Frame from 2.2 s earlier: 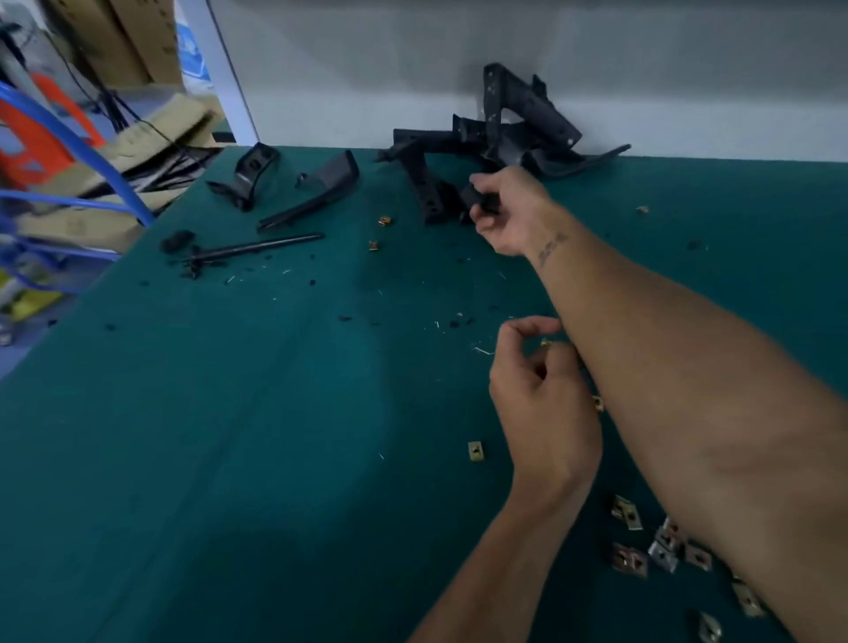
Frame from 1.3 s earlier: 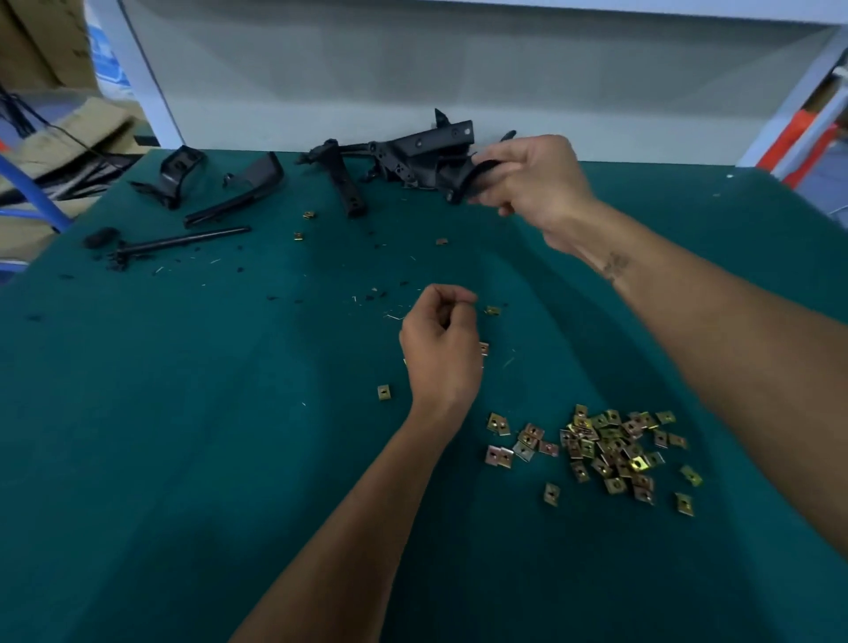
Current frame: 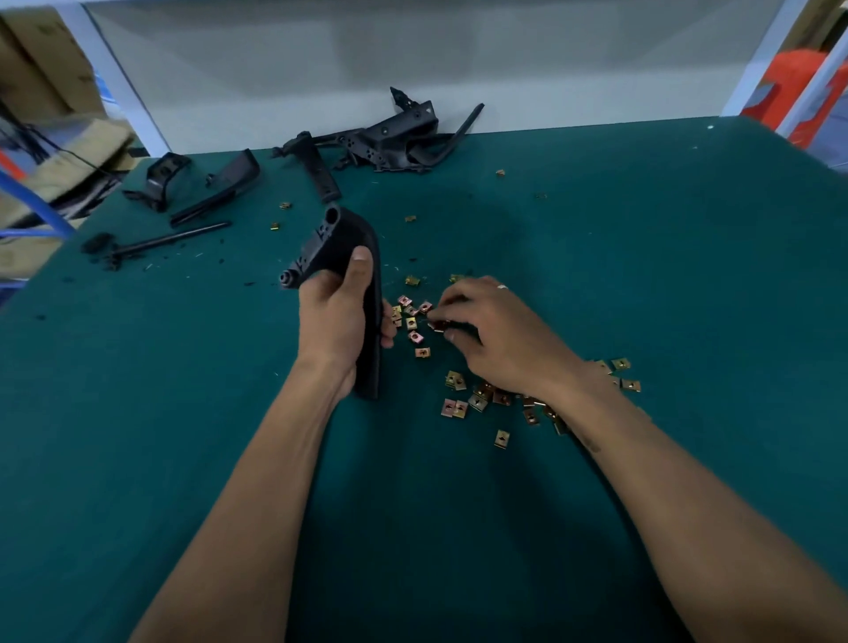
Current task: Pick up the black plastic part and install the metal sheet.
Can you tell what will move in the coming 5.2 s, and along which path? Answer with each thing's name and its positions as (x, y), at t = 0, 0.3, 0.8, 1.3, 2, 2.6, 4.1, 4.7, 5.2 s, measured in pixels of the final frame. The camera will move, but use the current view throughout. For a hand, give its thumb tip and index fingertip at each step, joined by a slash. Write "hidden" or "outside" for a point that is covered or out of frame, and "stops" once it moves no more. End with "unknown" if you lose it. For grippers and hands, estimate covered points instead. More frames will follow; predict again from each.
black plastic bracket: (352, 265) (402, 275) (428, 283) (425, 284) (431, 278) (426, 275) (463, 315) stops
small brass metal clip: hidden (455, 321) (472, 291) (463, 310) (470, 296) (467, 296) (499, 281) (495, 287) (494, 288)
left hand: (362, 248)/(384, 298) (416, 270)/(405, 312) (455, 315)/(427, 320) (457, 311)/(448, 320) (471, 304)/(466, 292) (465, 297)/(458, 287) (490, 330)/(434, 347) stops
right hand: (447, 330)/(432, 314) (455, 332)/(465, 322) (468, 300)/(466, 285) (466, 318)/(466, 310) (474, 298)/(480, 299) (475, 305)/(467, 305) (499, 277)/(503, 268) (493, 287)/(499, 281) (494, 288)/(497, 285)

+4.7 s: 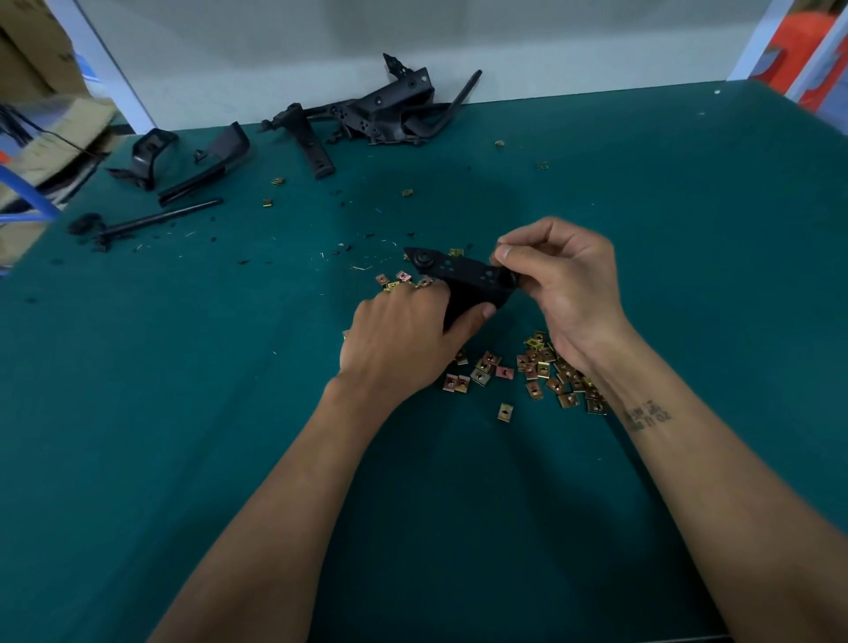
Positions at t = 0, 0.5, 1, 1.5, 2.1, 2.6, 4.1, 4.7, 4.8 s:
black plastic bracket: (464, 288) (465, 288) (466, 289) (465, 290) (466, 288) (466, 288) (438, 268) (445, 271) (451, 275)
small brass metal clip: (497, 257) (495, 259) (499, 264) (495, 266) (493, 269) (498, 275) (451, 245) (461, 252) (471, 257)
small brass metal clip: hidden hidden hidden hidden hidden hidden (486, 368) (523, 242) (525, 237)
left hand: (491, 301)/(437, 321) (491, 302)/(436, 319) (493, 303)/(438, 322) (492, 304)/(439, 319) (491, 301)/(441, 312) (493, 303)/(442, 309) (456, 270)/(411, 313) (462, 274)/(415, 314) (469, 281)/(422, 317)
right hand: (495, 257)/(501, 251) (495, 259)/(498, 255) (511, 250)/(499, 255) (497, 267)/(500, 266) (495, 267)/(498, 270) (502, 255)/(514, 280) (495, 363)/(484, 362) (523, 248)/(517, 242) (529, 239)/(523, 240)

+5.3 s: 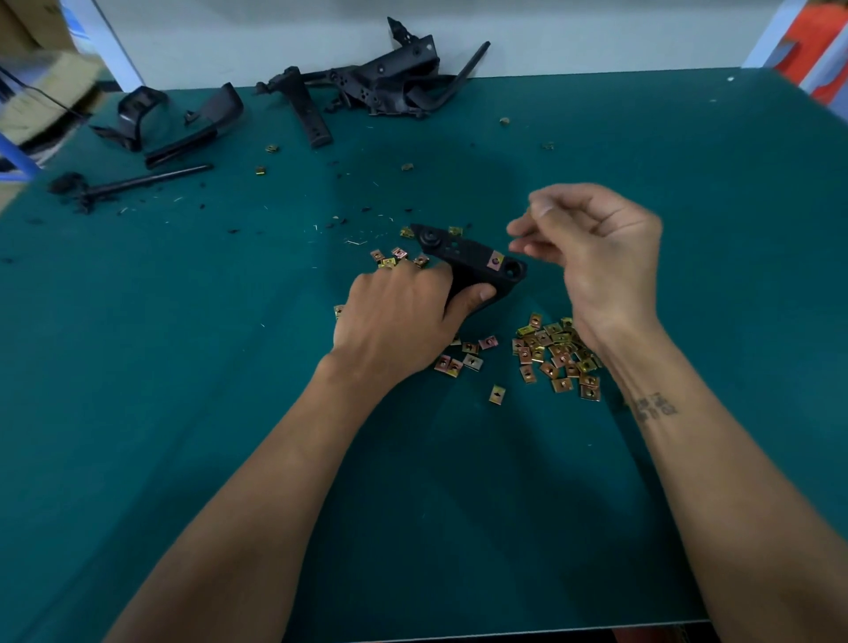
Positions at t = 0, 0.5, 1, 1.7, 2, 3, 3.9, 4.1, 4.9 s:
black plastic bracket: (468, 270) (487, 277) (478, 271) (475, 278) (465, 272) (477, 266) (488, 278) (485, 278) (476, 269)
small brass metal clip: (496, 260) (522, 281) (517, 275) hidden hidden hidden (521, 284) (520, 286) (511, 277)
small brass metal clip: (534, 202) (485, 242) (485, 236) (470, 243) (462, 243) (488, 237) (495, 248) (491, 247) (481, 237)
left hand: (493, 286)/(436, 299) (512, 298)/(455, 293) (508, 291)/(449, 290) (505, 293)/(450, 294) (501, 285)/(444, 296) (508, 286)/(453, 293) (510, 293)/(450, 297) (511, 293)/(451, 300) (508, 287)/(456, 287)
right hand: (536, 206)/(531, 203) (484, 239)/(489, 237) (487, 236)/(493, 232) (472, 247)/(487, 257) (466, 248)/(479, 252) (498, 233)/(490, 229) (498, 246)/(490, 232) (493, 247)/(486, 236) (483, 233)/(485, 222)

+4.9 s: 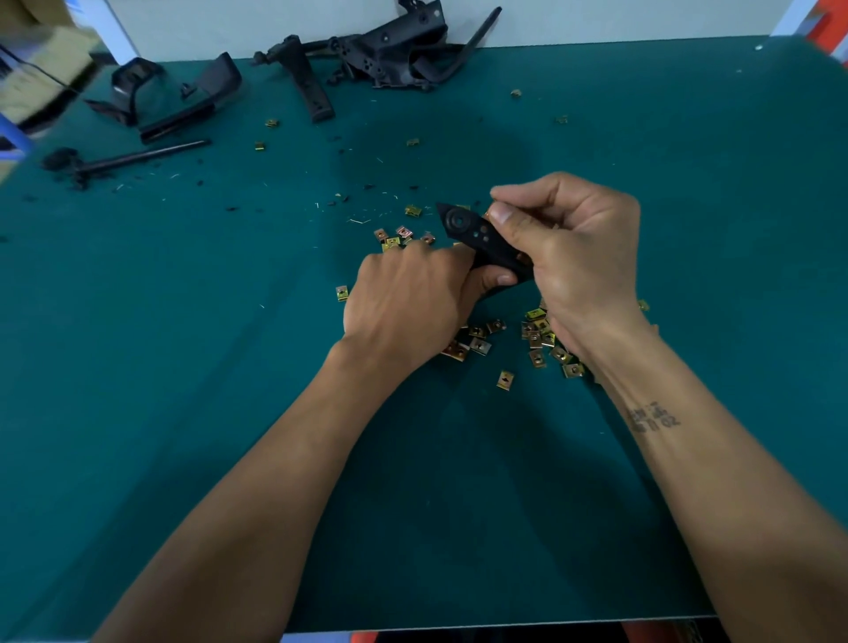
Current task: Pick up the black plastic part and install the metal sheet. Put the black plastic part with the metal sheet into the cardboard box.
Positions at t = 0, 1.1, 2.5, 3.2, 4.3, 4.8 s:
black plastic bracket: (485, 248) (491, 257) outside outside hidden hidden
black plastic bracket: (306, 78) (306, 78) (306, 78) (306, 78) (306, 78) (351, 94)
small brass metal clip: (522, 257) (528, 260) outside hidden hidden hidden
small brass metal clip: (490, 213) (484, 238) outside hidden hidden hidden
left hand: (519, 267)/(463, 268) (515, 271)/(460, 279) outside outside unknown
right hand: (493, 209)/(495, 196) (515, 212)/(489, 247) outside outside unknown

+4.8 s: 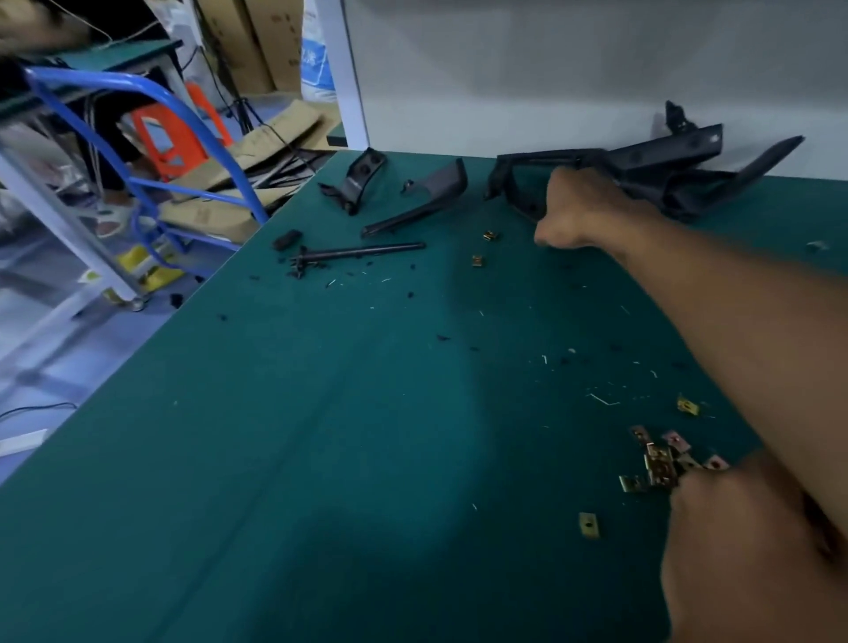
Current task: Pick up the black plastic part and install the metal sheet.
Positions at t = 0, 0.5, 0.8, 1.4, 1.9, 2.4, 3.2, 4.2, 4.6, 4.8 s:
black plastic bracket: (617, 232) (776, 318) outside (621, 386) (751, 491) (778, 526) (811, 542) (808, 532) (811, 539) (796, 529)
small brass metal clip: hidden hidden hidden hidden (816, 496) outside outside outside outside outside

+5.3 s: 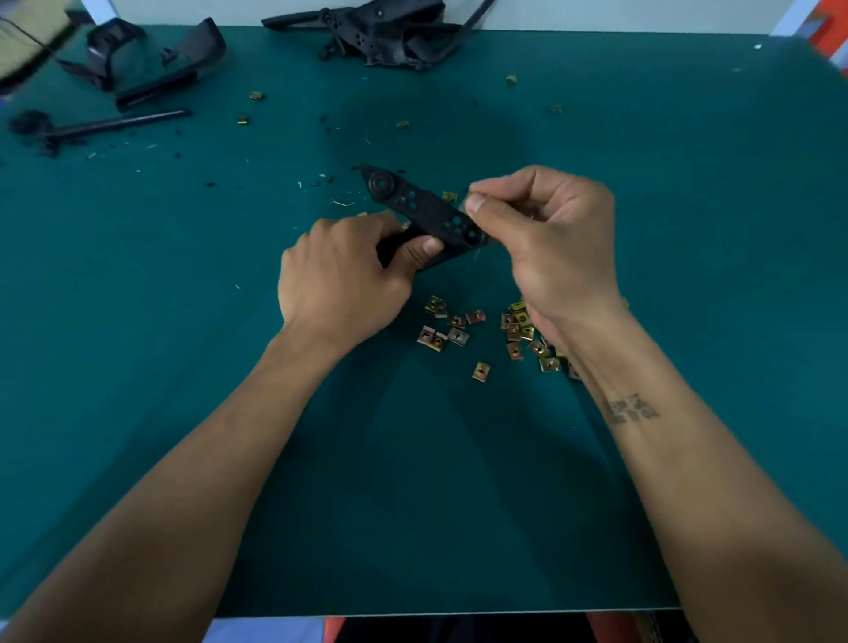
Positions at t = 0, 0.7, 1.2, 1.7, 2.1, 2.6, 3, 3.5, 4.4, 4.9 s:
black plastic bracket: (416, 225) (412, 227) (398, 216) (408, 220) (398, 226) (397, 203) (380, 194) (381, 189) (413, 215) (441, 243)
small brass metal clip: (466, 203) (459, 210) (444, 201) (448, 203) (439, 227) (429, 192) (414, 177) (415, 171) (449, 204) (480, 246)
small brass metal clip: hidden hidden hidden hidden hidden (449, 243) (449, 243) (441, 237) (489, 201) (492, 195)
left hand: (434, 231)/(400, 241) (435, 230)/(411, 225) (428, 221)/(390, 238) (428, 225)/(401, 225) (426, 228)/(382, 261) (412, 205)/(392, 221) (399, 191)/(373, 228) (397, 196)/(360, 249) (423, 225)/(391, 249) (450, 253)/(426, 253)
right hand: (468, 204)/(473, 199) (464, 206)/(463, 203) (466, 202)/(460, 213) (451, 206)/(474, 210) (444, 224)/(451, 230) (437, 294)/(409, 216) (488, 240)/(462, 189) (444, 249)/(451, 242) (489, 197)/(487, 195) (498, 198)/(482, 181)

